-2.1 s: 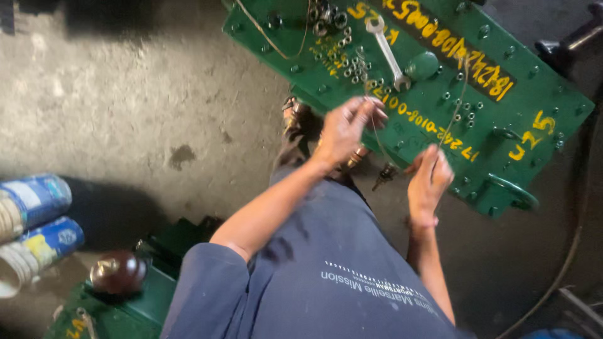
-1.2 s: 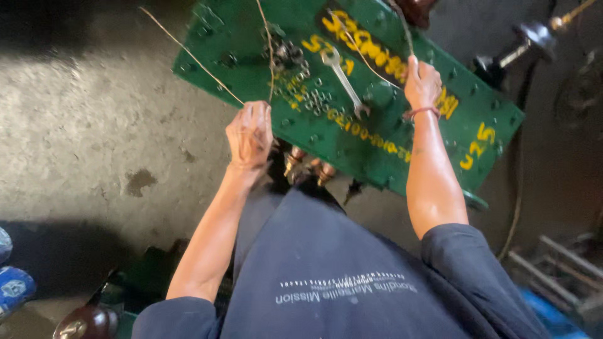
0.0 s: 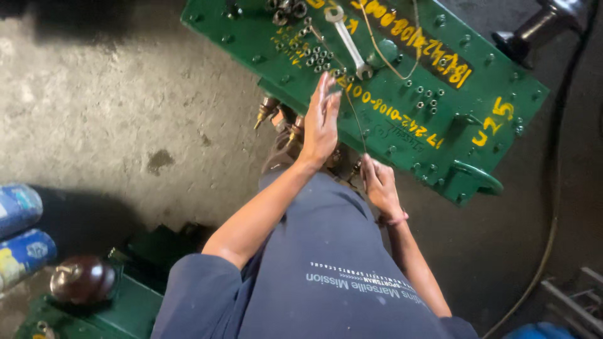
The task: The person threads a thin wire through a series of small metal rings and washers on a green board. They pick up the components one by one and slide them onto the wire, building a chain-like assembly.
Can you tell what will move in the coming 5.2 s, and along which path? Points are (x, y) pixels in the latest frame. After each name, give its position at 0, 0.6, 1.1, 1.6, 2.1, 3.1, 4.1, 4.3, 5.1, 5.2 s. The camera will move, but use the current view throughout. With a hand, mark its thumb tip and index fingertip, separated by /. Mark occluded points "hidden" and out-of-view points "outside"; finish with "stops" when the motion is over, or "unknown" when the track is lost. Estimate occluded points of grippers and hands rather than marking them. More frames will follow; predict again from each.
thin bent wire: (365, 151) (366, 162) (434, 150) (432, 150) (425, 135) (422, 139) (424, 152) (420, 154) (422, 149) (423, 149)
bunch of small metal nuts: hidden hidden hidden hidden hidden hidden hidden (312, 44) (317, 59) (318, 59)
left hand: (336, 97)/(335, 77) (324, 83)/(337, 88) (295, 53)/(301, 39) (270, 24)/(273, 14) (287, 64)/(288, 60) (314, 24)/(317, 18) (312, 49)/(312, 49) (310, 51)/(312, 50) (312, 61)/(316, 52) (313, 62)/(318, 53)
right hand: (366, 156)/(366, 178) (379, 175)/(384, 196) (437, 160)/(421, 179) (437, 160)/(418, 182) (430, 146)/(413, 167) (425, 148)/(411, 169) (412, 154)/(413, 172) (389, 157)/(413, 168) (393, 153)/(425, 164) (394, 152)/(424, 164)

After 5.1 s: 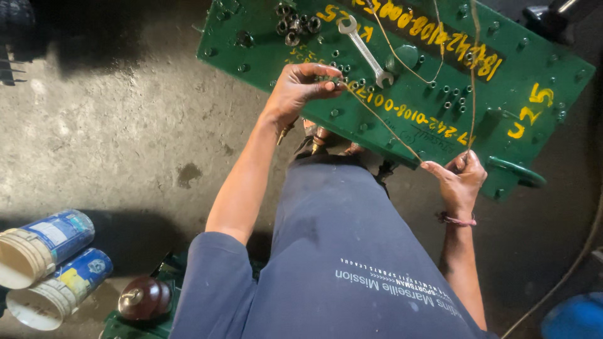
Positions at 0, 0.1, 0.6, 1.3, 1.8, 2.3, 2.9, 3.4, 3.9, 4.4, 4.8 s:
thin bent wire: (457, 165) (458, 165) (462, 168) (467, 177) (466, 178) (451, 167) (440, 159) (424, 113) (439, 138) (451, 143) (453, 145)
bunch of small metal nuts: (337, 83) (338, 84) (333, 97) (351, 96) (345, 97) (354, 108) (378, 119) (404, 147) (431, 171) (436, 176) (437, 178)
left hand: (333, 87)/(336, 76) (333, 88)/(338, 77) (333, 97)/(339, 89) (345, 98)/(351, 87) (340, 100)/(348, 91) (353, 120)/(363, 100) (369, 115)/(383, 103) (423, 137)/(442, 112) (334, 56)/(348, 41) (346, 61)/(344, 61) (332, 59)/(333, 58)
right hand: (423, 160)/(459, 168) (424, 160)/(458, 169) (427, 162)/(463, 174) (433, 161)/(467, 174) (434, 161)/(467, 174) (422, 151)/(449, 163) (418, 141)/(436, 158) (421, 123)/(407, 125) (448, 137)/(431, 157) (460, 144)/(441, 164) (461, 145)/(442, 167)

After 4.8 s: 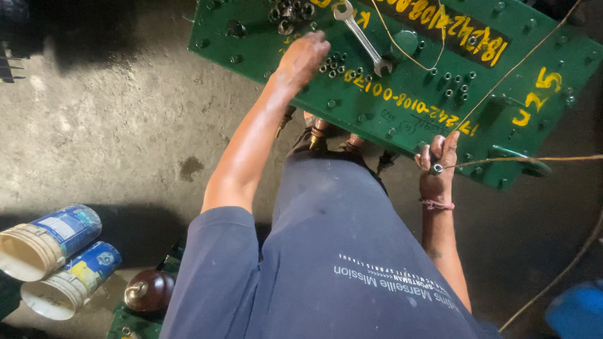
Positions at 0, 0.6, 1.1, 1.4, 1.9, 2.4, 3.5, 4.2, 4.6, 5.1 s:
thin bent wire: (454, 135) (450, 139) (444, 142) (419, 152) (413, 154) (420, 153) (427, 155) (422, 154) (417, 139) (460, 146)
bunch of small metal nuts: (437, 169) (432, 173) (426, 179) (419, 195) (412, 194) (413, 190) (410, 189) (403, 175) (408, 168) (441, 186)
bunch of small metal nuts: hidden hidden (329, 58) (335, 57) (347, 49) (350, 74) (400, 86) (415, 138) (417, 129) (453, 155)
left hand: (328, 48)/(329, 46) (320, 66)/(326, 62) (332, 60)/(331, 62) (338, 54)/(340, 43) (340, 51)/(343, 39) (344, 64)/(350, 58) (393, 81)/(403, 61) (420, 119)/(433, 108) (415, 70)/(419, 58) (340, 65)/(348, 51)
right hand: (462, 135)/(443, 157) (459, 140)/(439, 160) (450, 145)/(436, 167) (424, 156)/(426, 179) (417, 158)/(417, 181) (421, 153)/(423, 175) (423, 153)/(420, 174) (438, 130)/(406, 136) (434, 120)/(408, 126) (471, 148)/(445, 153)

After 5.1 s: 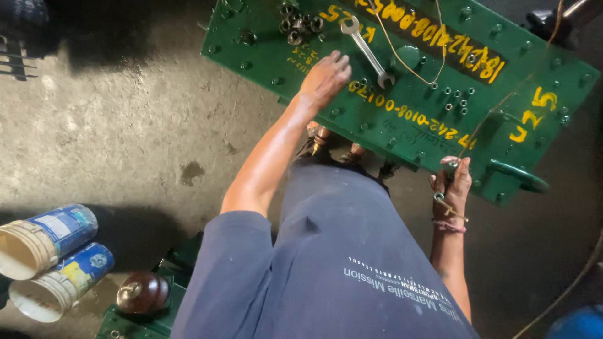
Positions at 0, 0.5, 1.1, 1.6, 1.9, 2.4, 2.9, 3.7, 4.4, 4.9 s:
thin bent wire: (459, 158) (461, 147) (452, 144) (446, 148) (447, 151) (445, 154) (445, 165) (450, 172) (416, 155) (414, 143)
bunch of small metal nuts: (439, 197) (438, 188) (430, 186) (424, 188) (424, 190) (422, 192) (423, 183) (423, 175) (394, 163) (395, 165)
bunch of small metal nuts: (451, 167) (450, 156) (444, 153) (439, 156) (440, 158) (439, 160) (444, 165) hidden hidden hidden
bunch of small metal nuts: hidden hidden hidden hidden hidden (326, 60) (335, 75) (372, 128) (388, 136) (398, 141)
large steel hex nut: (317, 23) (317, 27) (329, 26) stops
left hand: (345, 76)/(353, 63) (330, 51)/(330, 40) (327, 48)/(327, 44) (320, 58)/(320, 56) (324, 56)/(321, 58) (331, 67)/(331, 67) (345, 81)/(352, 68) (374, 137)/(379, 123) (448, 152)/(463, 150) (443, 134)/(463, 125)
right hand: (470, 160)/(444, 165) (470, 150)/(445, 156) (462, 146)/(437, 152) (456, 150)/(432, 156) (457, 155)/(432, 161) (456, 157)/(432, 162) (461, 157)/(437, 161) (467, 155)/(445, 156) (412, 140)/(380, 138) (414, 128)/(386, 136)

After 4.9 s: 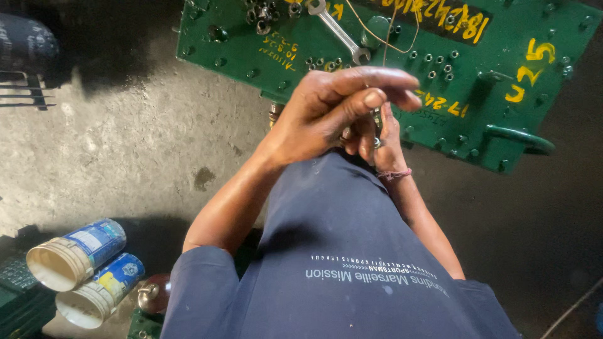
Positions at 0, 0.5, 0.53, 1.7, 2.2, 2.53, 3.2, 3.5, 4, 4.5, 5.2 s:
thin bent wire: (379, 113) (450, 126) (451, 126) (442, 131) (445, 133) (447, 135) (445, 144) (438, 157) (447, 155) (446, 151) (443, 146)
bunch of small metal nuts: (376, 142) (436, 154) (437, 156) (425, 161) (426, 163) (428, 164) (424, 167) (420, 166) (426, 166) (418, 158) (426, 163)
bunch of small metal nuts: hidden hidden hidden hidden hidden hidden (335, 64) (347, 84) (349, 98) (393, 108) (439, 145)
left hand: (376, 91)/(400, 80) (317, 67)/(320, 55) (316, 67)/(321, 55) (301, 64)/(305, 56) (314, 70)/(319, 64) (321, 67)/(325, 63) (337, 66)/(339, 52) (339, 83)/(343, 74) (347, 102)/(355, 93) (392, 108)/(393, 102) (456, 141)/(463, 128)
right hand: (390, 100)/(364, 113) (468, 120)/(440, 129) (469, 121)/(441, 129) (459, 130)/(433, 138) (460, 132)/(435, 140) (462, 135)/(437, 143) (460, 137)/(436, 146) (454, 132)/(433, 144) (463, 133)/(440, 144) (462, 129)/(436, 137) (463, 130)/(437, 136)

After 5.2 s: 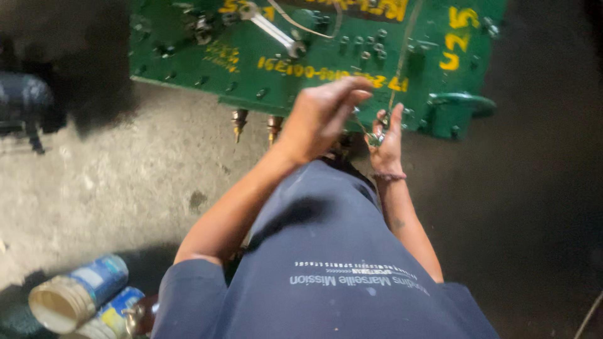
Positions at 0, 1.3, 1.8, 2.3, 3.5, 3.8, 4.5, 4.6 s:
thin bent wire: (387, 121) (423, 110) (415, 115) (392, 117) (379, 120) (378, 112) (403, 120) (408, 124)
bunch of small metal nuts: (375, 139) (409, 141) (401, 145) (371, 145) (379, 142) (373, 139) (386, 147) (391, 152)
left hand: (362, 98)/(367, 86) (278, 66)/(286, 48) (296, 69)/(299, 60) (291, 59)/(293, 41) (294, 89)/(296, 54) (277, 78)/(266, 23) (276, 45)/(288, 24) (293, 37)/(306, 18)
right hand: (402, 101)/(380, 112) (433, 108)/(409, 120) (425, 112)/(403, 127) (395, 106)/(382, 125) (407, 105)/(394, 124) (406, 103)/(392, 122) (417, 112)/(401, 122) (425, 119)/(406, 133)

